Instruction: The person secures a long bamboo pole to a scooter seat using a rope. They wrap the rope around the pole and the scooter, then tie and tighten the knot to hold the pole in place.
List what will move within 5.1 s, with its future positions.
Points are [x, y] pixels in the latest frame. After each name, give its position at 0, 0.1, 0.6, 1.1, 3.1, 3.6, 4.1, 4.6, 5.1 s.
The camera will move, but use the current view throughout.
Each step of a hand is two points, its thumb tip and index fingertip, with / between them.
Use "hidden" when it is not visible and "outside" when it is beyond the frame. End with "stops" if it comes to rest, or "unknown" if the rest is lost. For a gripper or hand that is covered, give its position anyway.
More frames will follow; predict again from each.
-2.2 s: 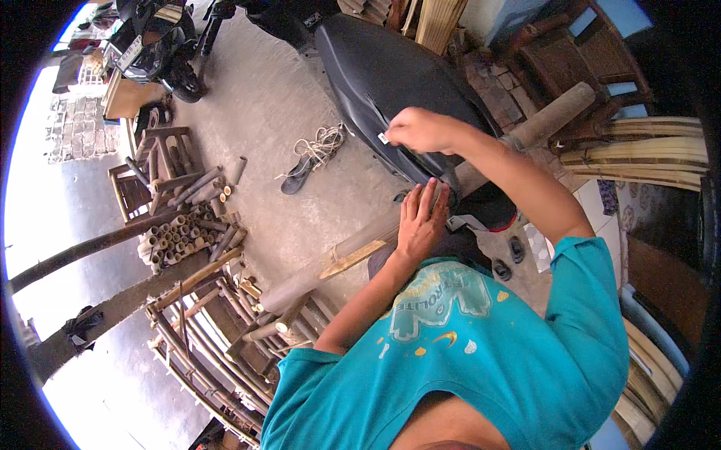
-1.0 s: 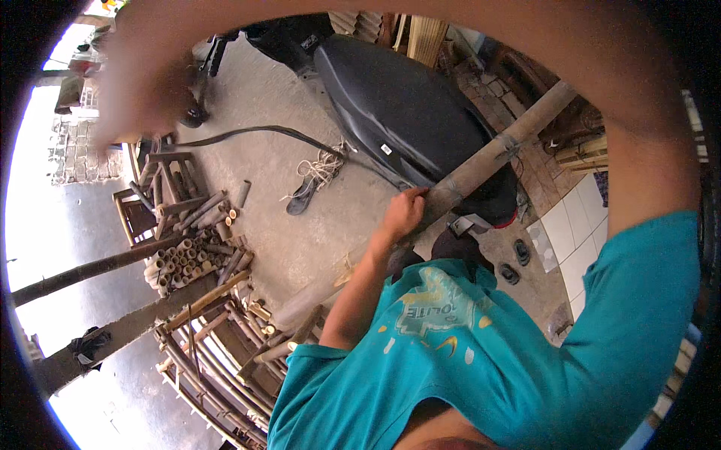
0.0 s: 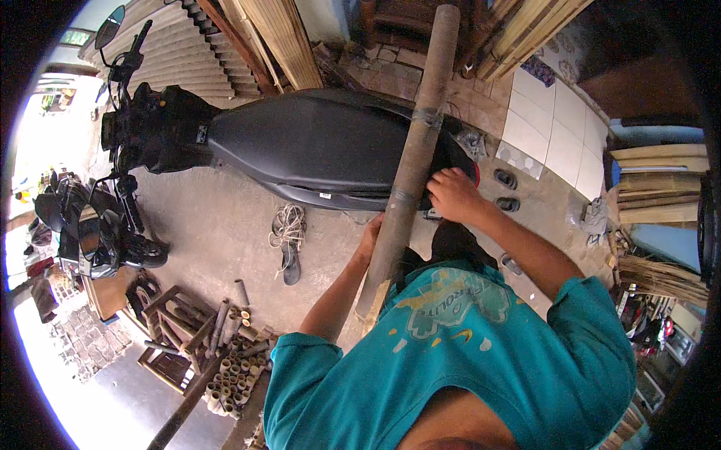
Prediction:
long black rubber strap: [403, 200] [408, 194] [417, 198] [407, 203] hidden hidden [368, 221] [435, 250] [447, 193]
left hand: [390, 217]/[400, 215] [395, 218]/[405, 215] [410, 222]/[420, 220] [398, 227]/[401, 221] [357, 316]/[340, 294] [376, 196]/[421, 174] [382, 200]/[426, 188] [374, 194]/[418, 194] [385, 209]/[424, 204]
right hand: [434, 198]/[435, 192] [436, 195]/[440, 188] [448, 206]/[453, 192] [405, 237]/[405, 217] [375, 220]/[375, 216] [377, 211]/[375, 210] [373, 212]/[368, 220] [456, 206]/[453, 211] [474, 160]/[452, 164]

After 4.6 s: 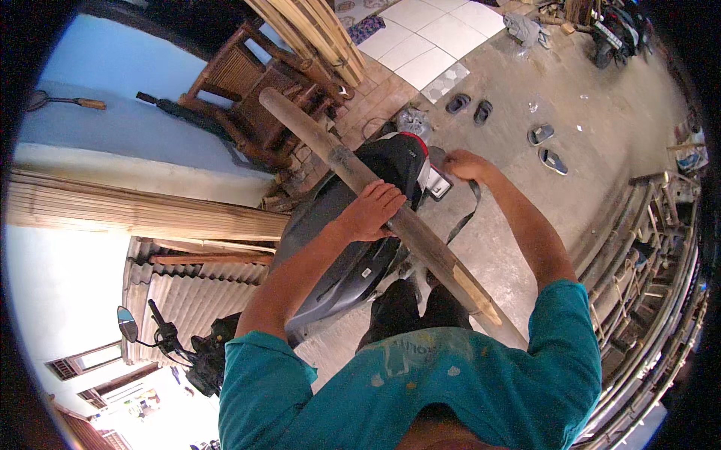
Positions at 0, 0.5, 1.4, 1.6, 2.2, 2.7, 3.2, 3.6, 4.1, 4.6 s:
long black rubber strap: [471, 209] [416, 173] [395, 178] [394, 176] [406, 173] [410, 180] stops
left hand: [387, 235]/[404, 199] [403, 233]/[413, 199] [396, 236]/[407, 198] [395, 237]/[407, 197] [402, 234]/[413, 196] [399, 239]/[411, 198] [399, 237]/[410, 196] stops
right hand: [439, 169]/[445, 174] [397, 135]/[394, 156] [402, 174]/[395, 174] [401, 173]/[400, 172] [402, 164]/[403, 143] [415, 187]/[406, 180] [406, 185]/[401, 179] [403, 165]/[408, 138] [399, 154]/[399, 162] [406, 164]/[411, 143]

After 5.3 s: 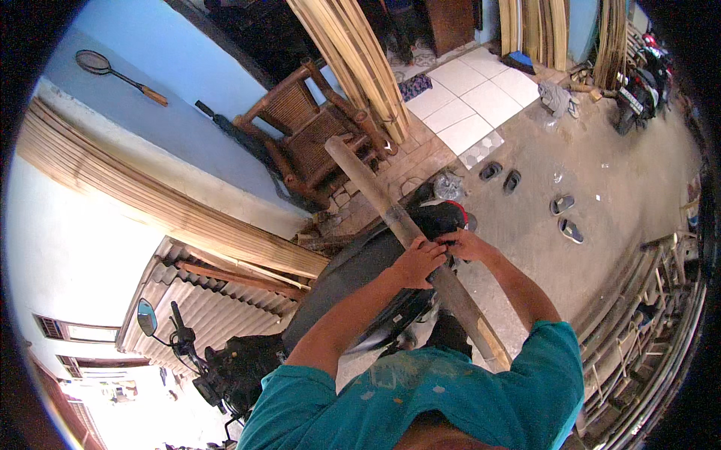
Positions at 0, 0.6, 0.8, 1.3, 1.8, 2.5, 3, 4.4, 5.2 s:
long black rubber strap: [444, 245] [447, 260] [444, 272] [431, 275] [424, 312] [376, 392] [407, 349] [418, 266] [425, 294]
left hand: [428, 288]/[443, 258] [432, 285]/[445, 255] [433, 284]/[444, 251] [442, 300]/[436, 276] [404, 342]/[423, 344] [362, 395]/[377, 384] [375, 412]/[383, 397] [434, 271]/[452, 255] [428, 285]/[450, 257]
right hand: [448, 249]/[439, 243] [452, 266]/[456, 261] [456, 283]/[461, 278] [440, 237]/[433, 245] [436, 253]/[422, 256] [564, 437]/[572, 438] [443, 292]/[428, 291] [409, 259]/[418, 283] [421, 307]/[415, 312]

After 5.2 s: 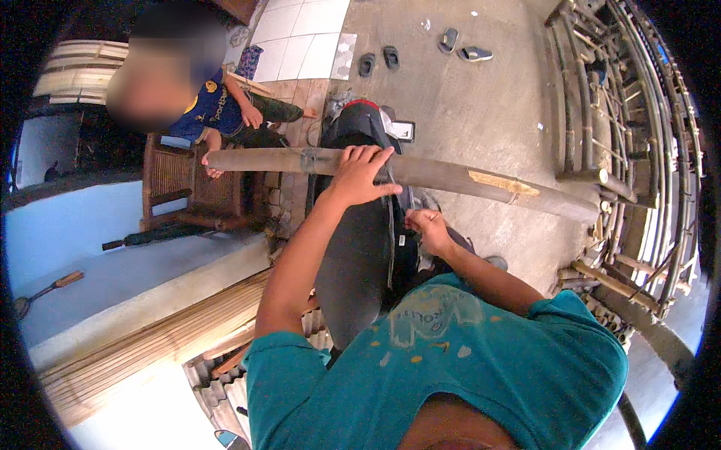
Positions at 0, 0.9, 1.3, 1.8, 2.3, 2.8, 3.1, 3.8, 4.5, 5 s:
long black rubber strap: [403, 200] [393, 210] [412, 199] [381, 185] [383, 152] [370, 146] [372, 146] [383, 170] [377, 154] [366, 146]
left hand: [396, 189]/[391, 148] [396, 184]/[388, 150] [398, 183]/[389, 148] [372, 150]/[366, 147] [369, 163]/[364, 167] [367, 164]/[359, 167] [365, 161]/[356, 163] [376, 157]/[371, 158] [378, 153]/[374, 146] [388, 152]/[378, 139]
right hand: [411, 213]/[411, 223] [397, 230]/[404, 236] [416, 200]/[424, 196] [407, 162]/[402, 170] [392, 145]/[388, 152] [375, 140]/[379, 144] [372, 139]/[372, 133] [414, 183]/[419, 166] [368, 136]/[370, 142] [290, 117]/[292, 119]

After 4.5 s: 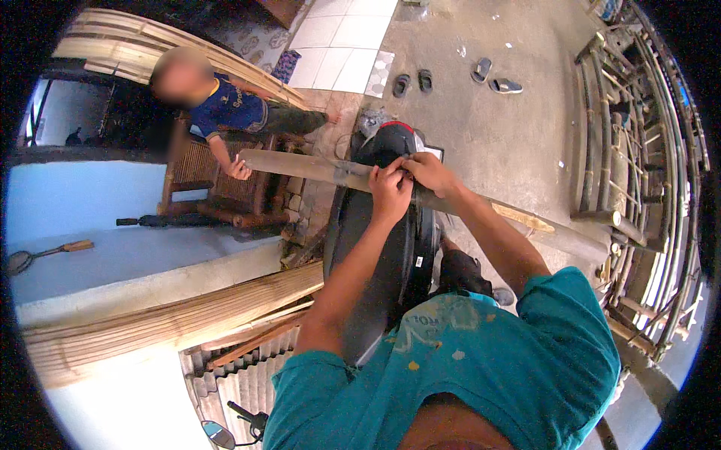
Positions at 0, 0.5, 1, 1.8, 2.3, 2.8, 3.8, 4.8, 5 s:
long black rubber strap: [408, 174] [407, 167] [555, 272] [454, 248] [460, 221] [482, 258] [456, 251] [423, 199] [423, 184]
left hand: [409, 174]/[406, 167] [421, 175]/[413, 161] [466, 254]/[454, 245] [436, 267]/[435, 233] [408, 200]/[413, 173] [408, 202]/[414, 173] [426, 206]/[423, 172] [408, 178]/[402, 173] [400, 178]/[395, 179]
right hand: [402, 156]/[403, 162] [360, 132]/[355, 133] unknown

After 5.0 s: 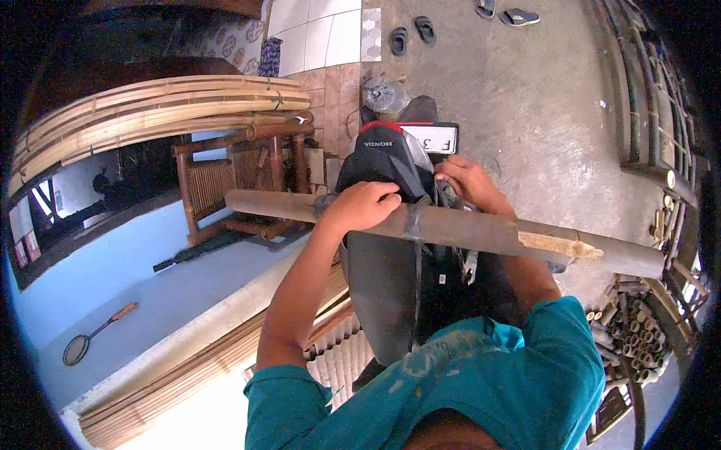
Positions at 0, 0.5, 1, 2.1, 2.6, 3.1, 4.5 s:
long black rubber strap: [433, 191] [422, 180] [408, 196] [412, 205] [425, 238] [415, 307] [385, 303]
left hand: [397, 199]/[395, 195] [396, 202]/[392, 200] [388, 201]/[387, 193] [402, 199]/[392, 192] [392, 238]/[372, 231] [421, 377]/[416, 359] [419, 218]/[418, 177]
right hand: [440, 180]/[443, 173] [411, 166]/[418, 150] [391, 158]/[372, 154] [501, 212]/[500, 203] [455, 253]/[451, 249] [422, 234]/[406, 244] [385, 315]/[413, 329]

